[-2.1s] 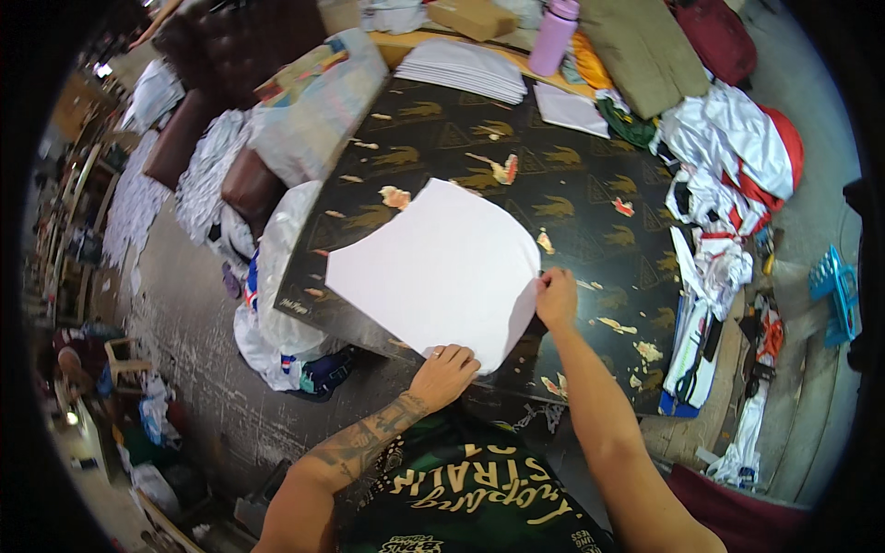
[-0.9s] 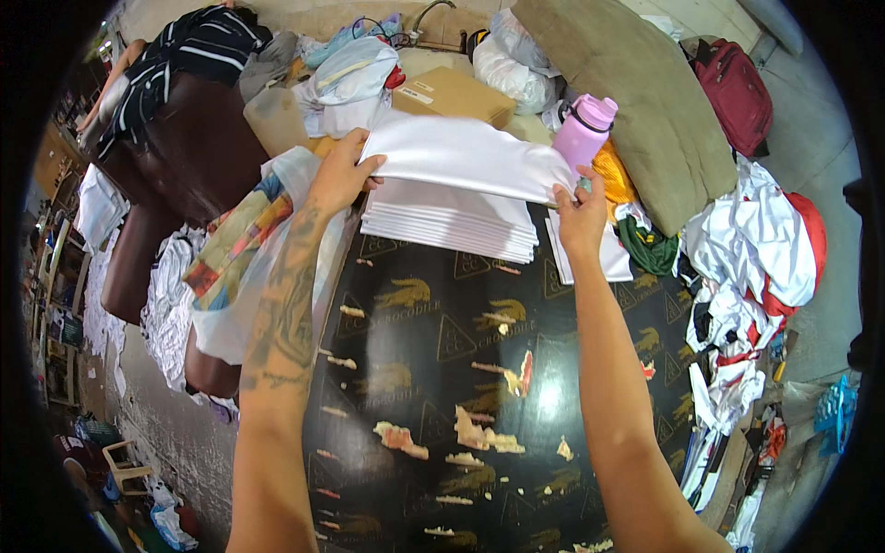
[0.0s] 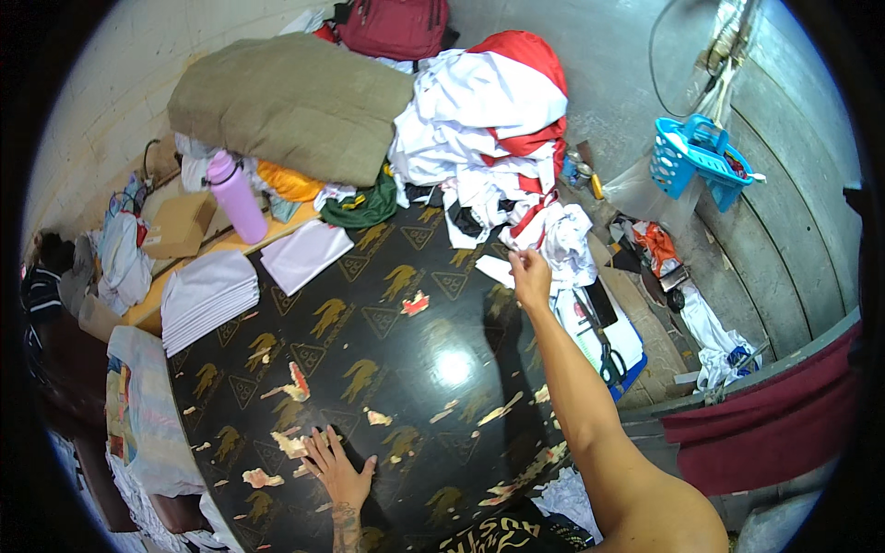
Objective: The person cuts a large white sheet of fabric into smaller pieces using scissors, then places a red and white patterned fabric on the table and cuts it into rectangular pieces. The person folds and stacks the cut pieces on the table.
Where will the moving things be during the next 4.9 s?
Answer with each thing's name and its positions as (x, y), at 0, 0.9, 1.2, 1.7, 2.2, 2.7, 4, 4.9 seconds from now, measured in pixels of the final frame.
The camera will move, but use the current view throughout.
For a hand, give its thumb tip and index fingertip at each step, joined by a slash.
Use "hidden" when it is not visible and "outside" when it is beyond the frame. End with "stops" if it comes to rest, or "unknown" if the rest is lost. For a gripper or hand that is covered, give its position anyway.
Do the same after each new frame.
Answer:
red and white fabric sheet: (498, 111) (496, 184) (434, 477) (250, 467) (374, 526) (377, 512) (407, 466) (339, 455)
left hand: (373, 461)/(325, 430) (470, 437)/(408, 399) (434, 511)/(434, 497) unknown
right hand: (510, 255)/(514, 259) (487, 408)/(480, 404) (515, 470)/(516, 451) (577, 277)/(579, 224) (507, 479)/(498, 457) (463, 447)/(469, 416) (428, 418)/(435, 379) (469, 441)/(475, 400)

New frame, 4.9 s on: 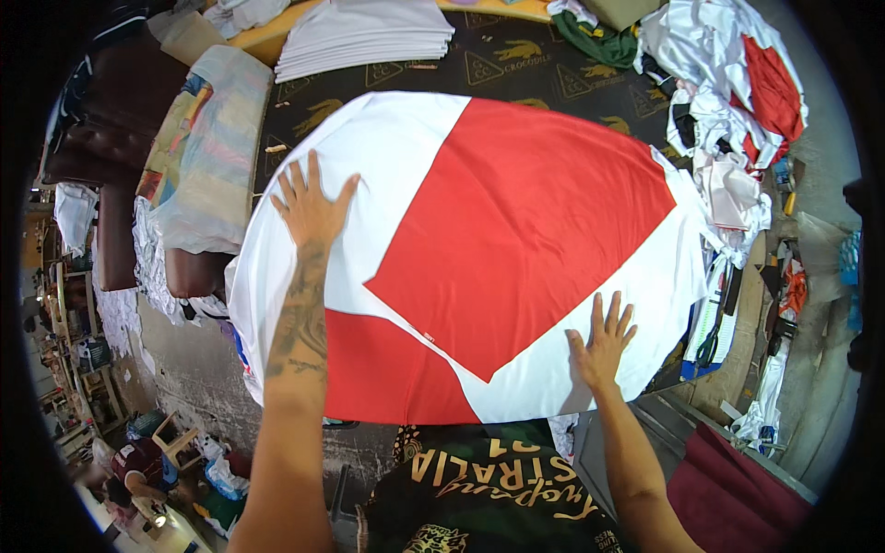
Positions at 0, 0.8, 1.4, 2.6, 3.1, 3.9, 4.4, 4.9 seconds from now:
red and white fabric sheet: (456, 270) (461, 282) (499, 309) (437, 275) (413, 271) (414, 386) (414, 386) (412, 430)
red and white fabric piece: hidden hidden hidden hidden hidden (519, 205) (546, 311) (673, 78)
large green-handled scissors: (714, 335) (706, 310) (588, 415) (511, 326) (453, 274) (654, 302) (711, 322) (711, 322)
left hand: (354, 176)/(308, 149) (559, 409)/(563, 391) (551, 411)/(547, 407) (562, 414)/(560, 404) (566, 406)/(567, 408) (393, 219)/(367, 203) (535, 354)/(524, 338) (335, 446)/(342, 409)
right hand: (572, 326)/(603, 290) (697, 329)/(707, 323) (598, 456)/(596, 430) (516, 373)/(546, 368) (457, 323)/(503, 323) (632, 316)/(649, 318) (608, 370)/(624, 335) (502, 403)/(498, 331)

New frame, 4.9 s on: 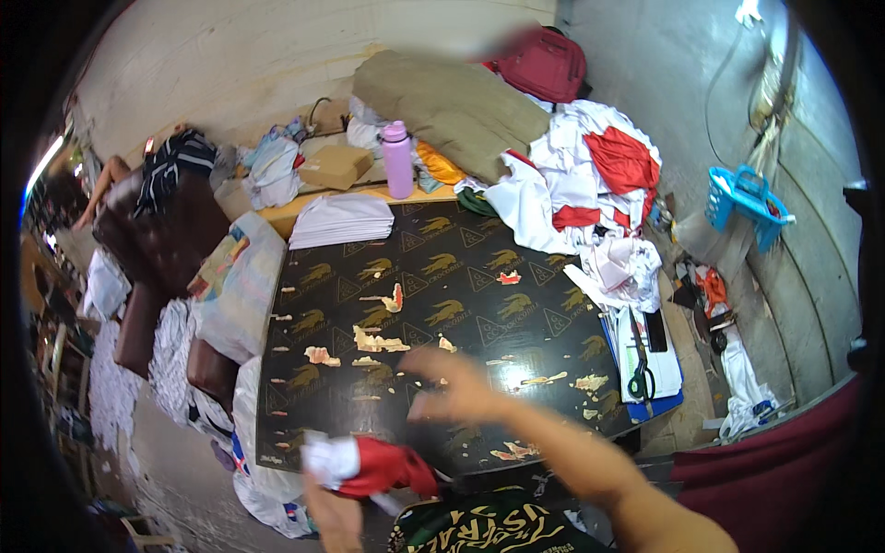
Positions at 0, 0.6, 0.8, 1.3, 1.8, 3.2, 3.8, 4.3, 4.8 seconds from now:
red and white fabric sheet: (366, 466) (434, 371) (426, 386) (415, 390) (407, 366) (420, 377) (420, 371) (423, 372) (435, 376)
left hand: (303, 468)/(314, 446) (358, 417)/(332, 393) (345, 447)/(318, 432) (344, 333)/(326, 308) (336, 300)/(325, 290) (306, 334)/(302, 341) (315, 305)/(299, 305) (483, 338)/(485, 313) (331, 414)/(309, 396)
right hand: (419, 412)/(412, 366) (567, 430)/(580, 413) (573, 439)/(585, 422) (507, 328)/(519, 303) (487, 290)/(487, 262) (539, 316)/(546, 329) (527, 294)/(535, 306) (544, 426)/(557, 416) (570, 407)/(577, 406)

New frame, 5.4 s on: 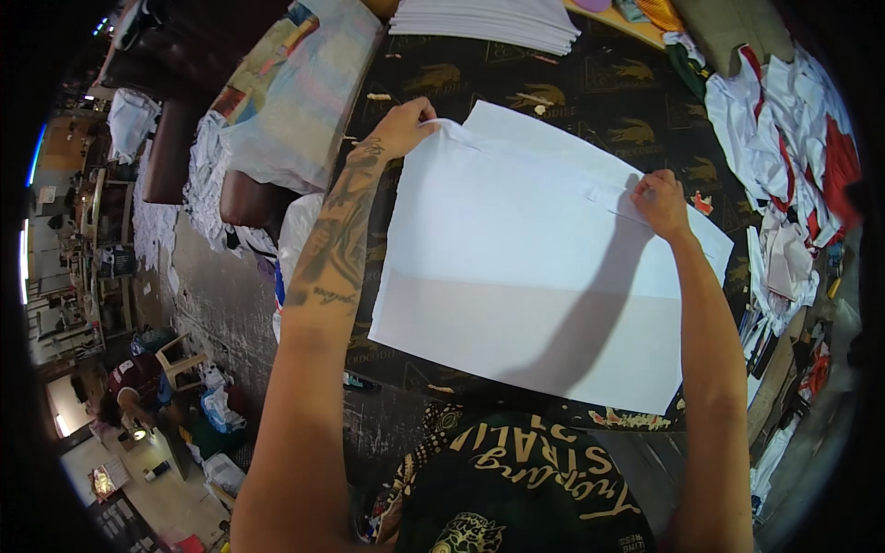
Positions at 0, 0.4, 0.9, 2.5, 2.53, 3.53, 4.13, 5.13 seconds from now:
red and white fabric sheet: (532, 256) (536, 256) (570, 273) (590, 309) (590, 309) (590, 309) hidden hidden
red and white fabric piece: (766, 142) (766, 142) (766, 142) hidden hidden (556, 427) (577, 271) (517, 270)
left hand: (434, 133)/(427, 122) (435, 123)/(426, 111) (488, 227)/(484, 180) unknown
right hand: (636, 197)/(641, 185) (638, 202)/(646, 188) (656, 383)/(672, 378) unknown

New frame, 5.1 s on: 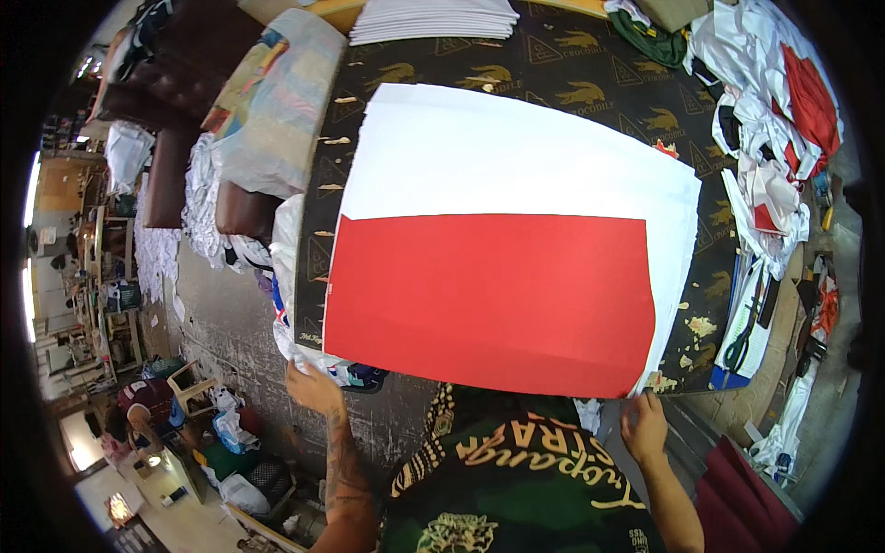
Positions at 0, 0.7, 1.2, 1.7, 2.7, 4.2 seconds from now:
red and white fabric piece: (498, 249) (509, 314) (532, 265) (523, 237) (545, 224) (531, 239)
left hand: (324, 358)/(315, 358) (360, 400)/(351, 392) (369, 154)/(365, 160) (420, 106)/(401, 102) (620, 200)/(629, 176) (327, 280)/(320, 275)
right hand: (616, 422)/(619, 405) (579, 445)/(581, 434) (723, 299)/(725, 305) (678, 201)/(683, 219) (640, 354)/(650, 360) (686, 354)/(687, 358)

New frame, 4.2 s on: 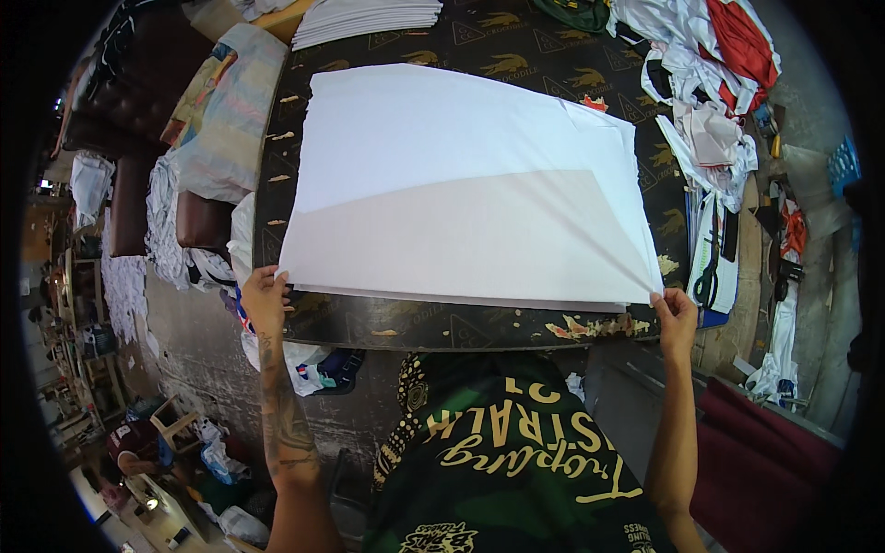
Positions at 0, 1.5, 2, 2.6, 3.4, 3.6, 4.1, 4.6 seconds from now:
red and white fabric piece: (467, 194) (525, 189) (507, 201) (445, 191) (397, 208) (394, 208) (434, 195) (510, 204)
left hand: (283, 272)/(276, 269) (582, 222)/(598, 203) (442, 306)/(449, 297) (308, 296)/(307, 305) (336, 298)/(333, 303) (340, 293)/(337, 306) (308, 296)/(291, 289) (567, 325)/(574, 312)
right hand: (652, 293)/(654, 298) (621, 295)/(629, 309) (620, 306)/(620, 320) (625, 287)/(631, 298) (337, 183)/(330, 180) (330, 185)/(326, 178) (584, 203)/(588, 193) (695, 290)/(712, 280)

